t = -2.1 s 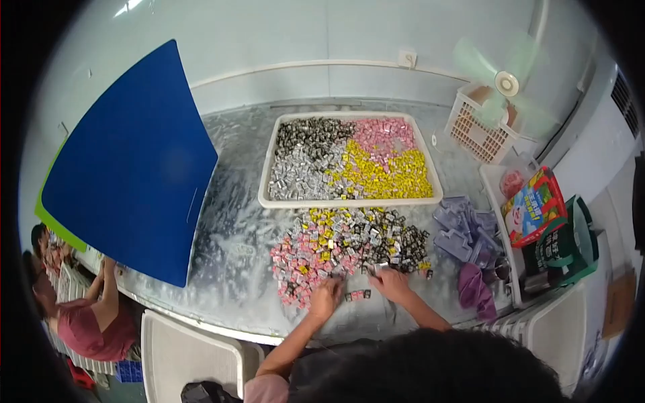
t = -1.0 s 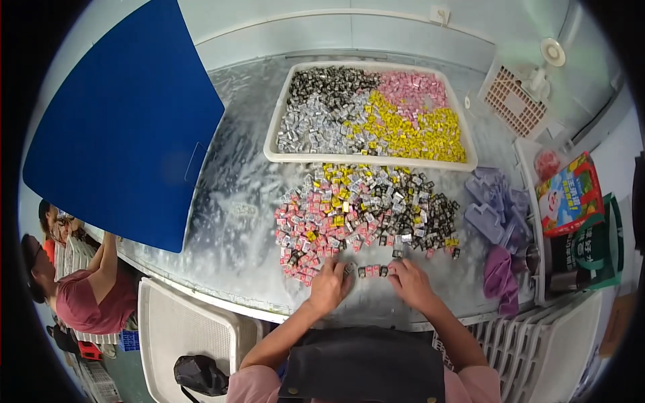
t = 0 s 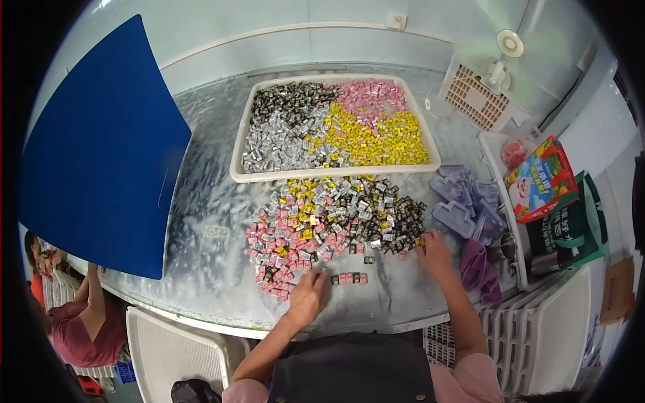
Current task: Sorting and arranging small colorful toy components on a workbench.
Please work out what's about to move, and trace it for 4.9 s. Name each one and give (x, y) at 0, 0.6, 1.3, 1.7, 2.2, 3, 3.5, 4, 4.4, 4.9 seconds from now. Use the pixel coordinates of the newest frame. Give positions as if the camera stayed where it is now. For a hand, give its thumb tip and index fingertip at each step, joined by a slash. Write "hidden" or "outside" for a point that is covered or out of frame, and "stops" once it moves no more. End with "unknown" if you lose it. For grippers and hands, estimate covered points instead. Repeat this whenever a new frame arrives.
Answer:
yellow toy piece: (419, 242) (421, 247) (369, 276) (369, 276) (369, 276) (370, 277) (371, 276) (372, 278) (370, 275) (363, 276)
yellow toy piece: hidden hidden hidden hidden (398, 266) (377, 277) (378, 277) (377, 278) hidden hidden
left hand: (325, 289)/(325, 272) (330, 291)/(327, 275) (339, 287)/(338, 272) (362, 287)/(359, 266) (363, 284)/(360, 263) (338, 290)/(336, 273) (337, 302)/(334, 292) (337, 283)/(337, 270) (341, 282)/(340, 267) (341, 282)/(344, 264)
right hand: (420, 245)/(423, 234) (422, 252)/(422, 244) (417, 258)/(417, 244) (431, 252)/(431, 240) (403, 271)/(399, 257) (370, 287)/(372, 268) (370, 302)/(376, 295) (371, 286)/(369, 267) (367, 281)/(366, 272) (361, 283)/(365, 271)

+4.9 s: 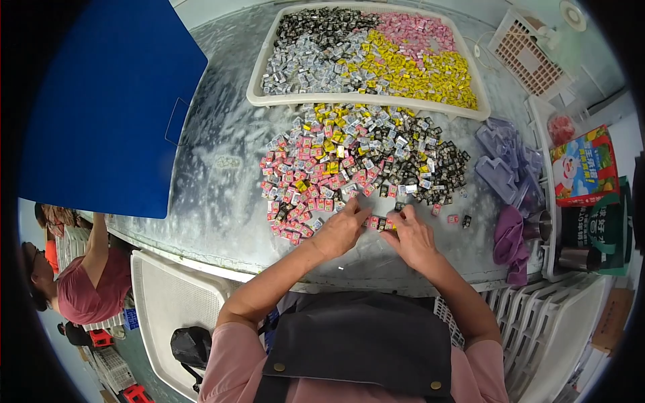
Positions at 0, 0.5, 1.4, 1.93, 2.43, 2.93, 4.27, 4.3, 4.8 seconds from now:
pink toy piece: (374, 222) hidden hidden hidden hidden hidden hidden hidden (355, 223)
black toy piece: (382, 224) hidden hidden hidden hidden (364, 222) hidden hidden (363, 220)
left hand: (363, 230)/(370, 209) (369, 228)/(372, 215) (369, 233)/(372, 222) (360, 230)/(359, 218) (367, 233)/(365, 217) (355, 233)/(353, 217) (349, 232)/(346, 217) (348, 232)/(346, 217) (347, 232)/(346, 211)
right hand: (385, 234)/(391, 221) (385, 231)/(386, 219) (388, 226)/(389, 223) (391, 229)/(389, 214) (382, 234)/(377, 219) (376, 233)/(372, 215) (361, 223)/(358, 206) (361, 224)/(359, 208) (381, 232)/(380, 206)

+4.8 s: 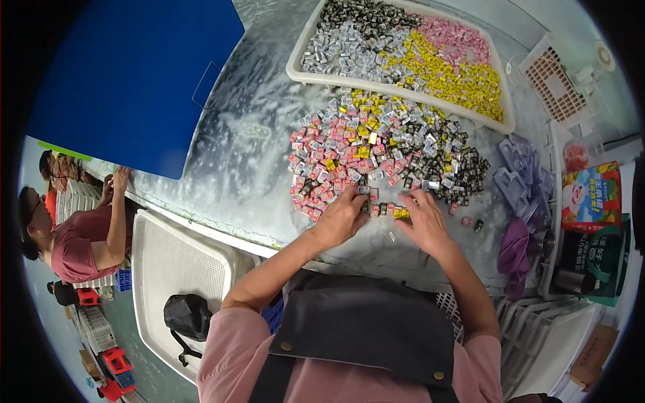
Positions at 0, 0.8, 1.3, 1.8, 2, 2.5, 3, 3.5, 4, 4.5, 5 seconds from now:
pink toy piece: (375, 211) hidden hidden hidden hidden hidden hidden (398, 237) (393, 235) hidden hidden
black toy piece: (383, 209) (403, 209) (405, 215) (403, 256) (400, 265) (406, 245) (401, 236) (400, 235) (397, 232) (396, 232) hidden
pink toy piece: (391, 210) hidden hidden hidden hidden (407, 240) (405, 233) (403, 232) hidden hidden hidden
yellow toy piece: (398, 213) hidden hidden hidden hidden (414, 241) (411, 233) (410, 232) hidden hidden hidden
left hand: (365, 218)/(368, 197) (387, 212)/(395, 195) (385, 218)/(389, 203) (379, 253)/(382, 238) (380, 261)/(380, 248) (381, 233)/(383, 223) (384, 236)/(384, 220) (378, 234)/(376, 217) (364, 237)/(368, 224) (377, 239)/(382, 219) (376, 237)/(381, 219)
right hand: (398, 223)/(401, 198) (402, 216)/(404, 202) (399, 219)/(400, 205) (398, 249)/(393, 237) (398, 255)/(391, 246) (403, 240)/(402, 226) (408, 238)/(410, 231) (411, 240)/(408, 232) (387, 252)/(394, 230) (397, 235)/(397, 223) (393, 232)/(393, 223)

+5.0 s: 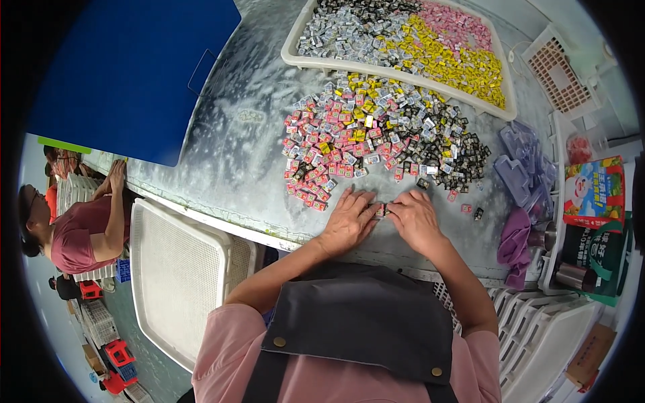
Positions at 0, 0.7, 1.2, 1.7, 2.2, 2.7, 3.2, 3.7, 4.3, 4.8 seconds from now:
silver toy piece: hidden hidden hidden (423, 182) (419, 191) (400, 189) (392, 192) (393, 188) (380, 213) (382, 202)
black toy piece: (423, 183) (423, 183) (423, 183) (419, 187) (415, 191) (411, 194) (406, 193) hidden hidden hidden
left hand: (374, 222)/(379, 204) (374, 223)/(379, 205) (378, 215)/(379, 199) (354, 187)/(357, 179) (360, 176)/(365, 164) (381, 182)/(381, 169) (375, 192)/(381, 173) (376, 195)/(379, 179) (372, 227)/(371, 211) (372, 210)/(376, 197)
right hand: (390, 217)/(391, 208) (391, 220)/(388, 205) (434, 185)/(432, 175) (418, 191)/(422, 180) (417, 200)/(421, 187) (410, 200)/(412, 188) (403, 202)/(410, 188) (391, 196)/(395, 184) (382, 220)/(380, 207) (389, 210)/(384, 195)

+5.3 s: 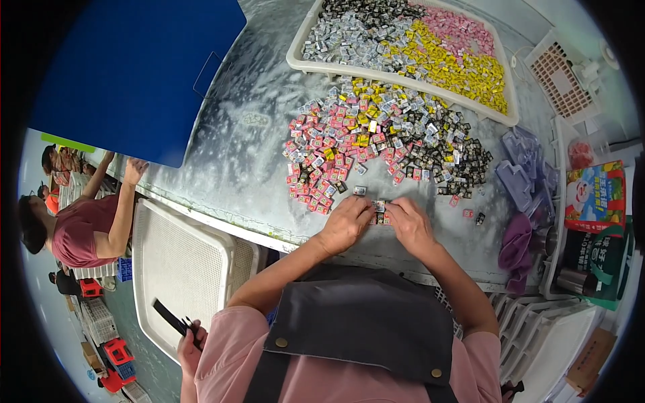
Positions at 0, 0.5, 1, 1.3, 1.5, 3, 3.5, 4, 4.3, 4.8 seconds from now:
left hand: (367, 221)/(373, 210) (373, 224)/(374, 210) (307, 196)/(285, 189) (314, 262)/(321, 247) (308, 252)/(312, 237) (293, 240)/(295, 218) (274, 255)/(282, 246) (231, 256)/(250, 271) (283, 230)/(291, 237) (383, 253)/(382, 248)
right hand: (393, 216)/(386, 206) (389, 229)/(390, 215) (427, 257)/(438, 259) (461, 299)/(472, 297) (447, 296)/(457, 287) (459, 312)/(446, 306) (457, 319)/(444, 310) (520, 300)/(511, 302) (461, 266)/(464, 247) (382, 266)/(386, 230)

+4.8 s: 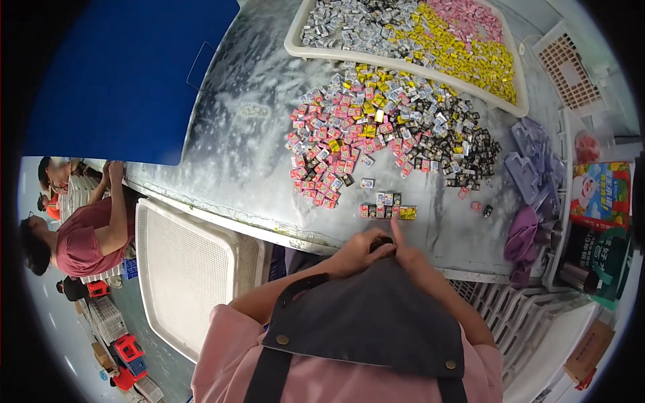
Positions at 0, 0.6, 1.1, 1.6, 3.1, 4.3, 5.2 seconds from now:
left hand: (391, 245)/(390, 239) (382, 238)/(377, 217) (370, 239)/(368, 216) (368, 231)/(367, 213) (351, 210)/(350, 195) (374, 209)/(380, 194) (361, 218)/(361, 204)
right hand: (390, 256)/(394, 220) (401, 255)/(397, 244) (396, 259)/(390, 249) (390, 259)/(388, 249) (439, 228)/(441, 219) (398, 203)/(391, 191) (380, 247)/(379, 237)

